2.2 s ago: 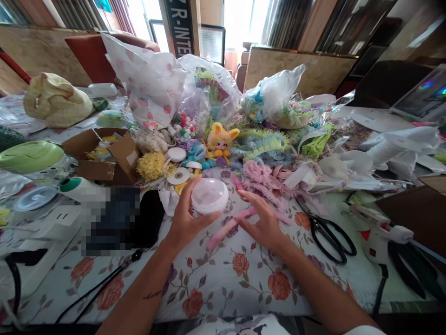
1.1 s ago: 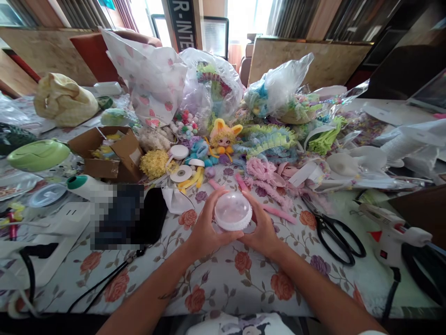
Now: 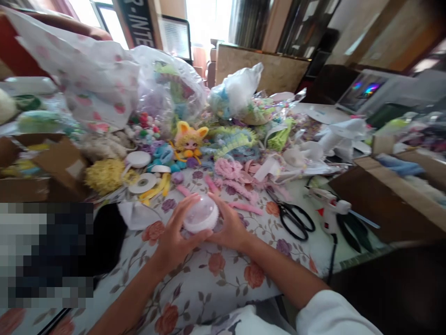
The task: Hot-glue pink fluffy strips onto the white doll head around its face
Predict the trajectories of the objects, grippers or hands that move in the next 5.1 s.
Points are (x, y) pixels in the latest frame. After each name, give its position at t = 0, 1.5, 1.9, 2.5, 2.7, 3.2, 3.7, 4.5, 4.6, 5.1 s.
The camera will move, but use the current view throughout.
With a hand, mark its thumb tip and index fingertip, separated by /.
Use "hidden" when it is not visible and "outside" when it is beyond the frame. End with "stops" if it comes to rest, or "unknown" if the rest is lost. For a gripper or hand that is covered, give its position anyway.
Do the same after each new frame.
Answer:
white doll head with pink face: (201, 214) (174, 201) (173, 202) (175, 201) (177, 200) (178, 201) (169, 196) (169, 194) stops
white hot glue gun with red trigger: (330, 207) hidden (254, 192) (241, 200) (241, 201) (242, 201) (233, 205) (217, 217) (217, 218) (215, 221)
left hand: (208, 230)/(200, 198) (160, 194)/(172, 186) (166, 197)/(173, 187) (163, 195)/(175, 187) (165, 196)/(175, 187) (177, 215)/(178, 185) (163, 206)/(168, 182) (170, 207)/(155, 182) (172, 207)/(156, 182) (174, 208)/(160, 183)

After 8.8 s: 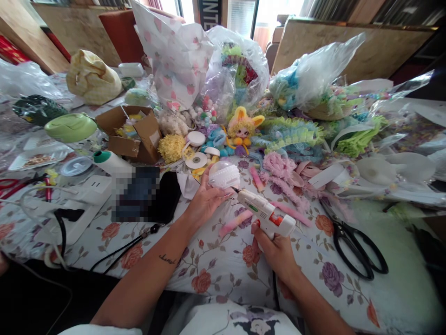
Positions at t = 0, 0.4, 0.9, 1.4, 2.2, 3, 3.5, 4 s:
left hand: (226, 190)/(213, 162) (227, 191)/(217, 163) (227, 190)/(215, 163) (224, 190)/(214, 164) (224, 189)/(223, 167) (222, 185)/(223, 170) (211, 173)/(222, 169) (210, 170)/(223, 166)

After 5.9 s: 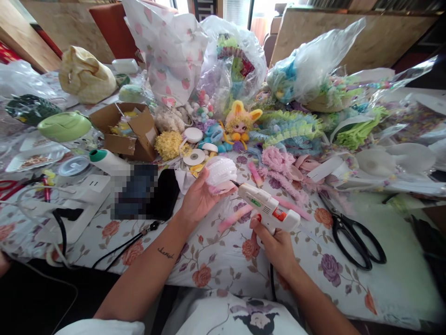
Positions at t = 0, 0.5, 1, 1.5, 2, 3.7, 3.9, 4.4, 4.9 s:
white hot glue gun with red trigger: (269, 207) (271, 207) (270, 207) (267, 210) (265, 213) (270, 210) (268, 210) (263, 214) (263, 214)

